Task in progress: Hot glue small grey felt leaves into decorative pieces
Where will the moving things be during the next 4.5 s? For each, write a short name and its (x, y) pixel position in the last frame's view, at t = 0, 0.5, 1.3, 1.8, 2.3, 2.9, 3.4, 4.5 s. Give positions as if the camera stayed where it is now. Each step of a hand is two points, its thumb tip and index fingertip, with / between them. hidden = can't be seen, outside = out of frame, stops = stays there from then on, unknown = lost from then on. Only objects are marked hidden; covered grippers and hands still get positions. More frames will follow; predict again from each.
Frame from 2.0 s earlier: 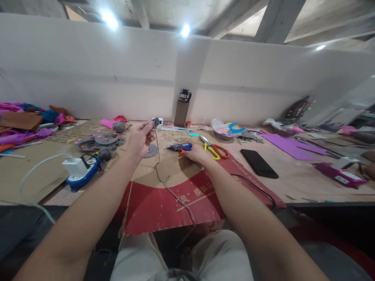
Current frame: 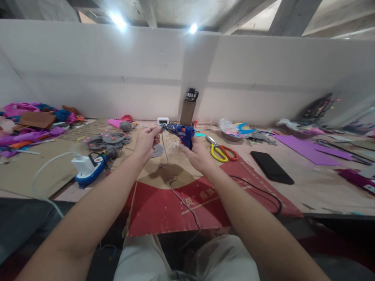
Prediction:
small grey felt piece with trailing yarn: (163, 127) (161, 126) (173, 134) (179, 136) stops
blue hot glue gun: (183, 132) (186, 130) (185, 140) (185, 146) stops
left hand: (163, 127)/(160, 130) (160, 127)/(158, 129) (171, 135)/(169, 135) (180, 137)/(176, 135) (182, 139)/(180, 137) (183, 139)/(181, 138) (182, 140)/(179, 139) (182, 138)/(179, 141)
right hand: (181, 144)/(179, 139) (183, 142)/(183, 137) (176, 140)/(181, 136) (184, 137)/(183, 138) (185, 135)/(188, 140) (185, 133)/(188, 141) (184, 134)/(187, 142) (182, 135)/(186, 142)

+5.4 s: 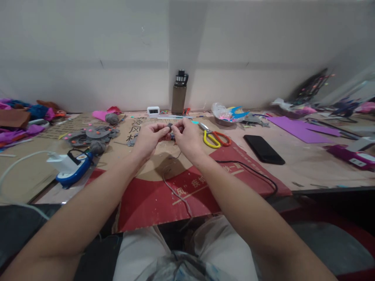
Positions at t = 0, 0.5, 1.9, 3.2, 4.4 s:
small grey felt piece with trailing yarn: (170, 126) (167, 131) (169, 134) (169, 127) (169, 127)
left hand: (171, 129)/(171, 129) (168, 133)/(165, 135) (168, 133)/(169, 134) (171, 129)/(168, 130) (169, 130)/(167, 129)

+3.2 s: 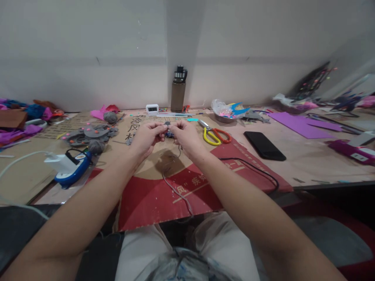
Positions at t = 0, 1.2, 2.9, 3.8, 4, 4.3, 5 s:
small grey felt piece with trailing yarn: (168, 125) (168, 125) (150, 113) (145, 116) stops
blue hot glue gun: (170, 134) (170, 134) (175, 134) (168, 116) stops
left hand: (170, 127)/(167, 128) (168, 128)/(166, 127) (152, 116)/(151, 118) (147, 117)/(144, 119) stops
right hand: (169, 125)/(173, 129) (171, 125)/(176, 126) (177, 142)/(182, 138) (170, 129)/(167, 123) (170, 131)/(167, 124) (170, 130)/(167, 126) (170, 129)/(170, 121)

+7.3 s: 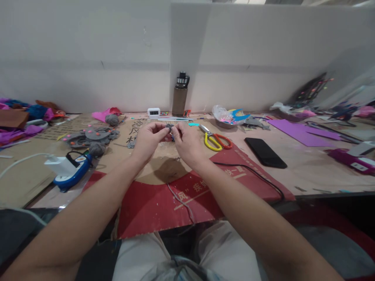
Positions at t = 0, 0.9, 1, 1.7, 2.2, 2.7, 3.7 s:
small grey felt piece with trailing yarn: (169, 127) (168, 127) (168, 127) (170, 128) (165, 128) (145, 119) hidden
left hand: (171, 129)/(169, 129) (167, 129)/(167, 130) (168, 129)/(167, 131) (170, 131)/(170, 131) (164, 126)/(164, 131) (146, 119)/(145, 122) unknown
right hand: (173, 128)/(174, 135) (170, 129)/(172, 136) (170, 129)/(171, 136) (172, 131)/(174, 136) (170, 131)/(171, 138) (166, 146)/(164, 152) (184, 138)/(182, 142)

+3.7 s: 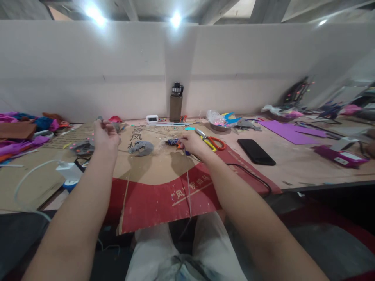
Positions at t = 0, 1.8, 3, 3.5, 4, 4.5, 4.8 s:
small grey felt piece with trailing yarn: hidden (146, 125) (172, 139) (149, 127) stops
scissors with yellow and red handles: (210, 141) (202, 127) (181, 131) (178, 131) (179, 135) stops
right hand: (180, 142)/(179, 145) (197, 134)/(200, 126) (174, 138)/(178, 128) (177, 140)/(177, 130) (183, 141)/(177, 131) stops

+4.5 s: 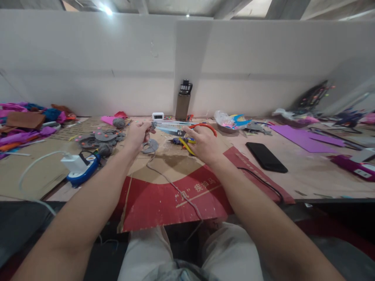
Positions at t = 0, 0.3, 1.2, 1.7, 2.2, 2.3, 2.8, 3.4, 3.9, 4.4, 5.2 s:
scissors with yellow and red handles: (185, 134) (185, 134) (185, 133) (184, 134) (184, 135) (185, 135) (183, 135) (183, 135) (182, 135) (182, 136) (179, 139)

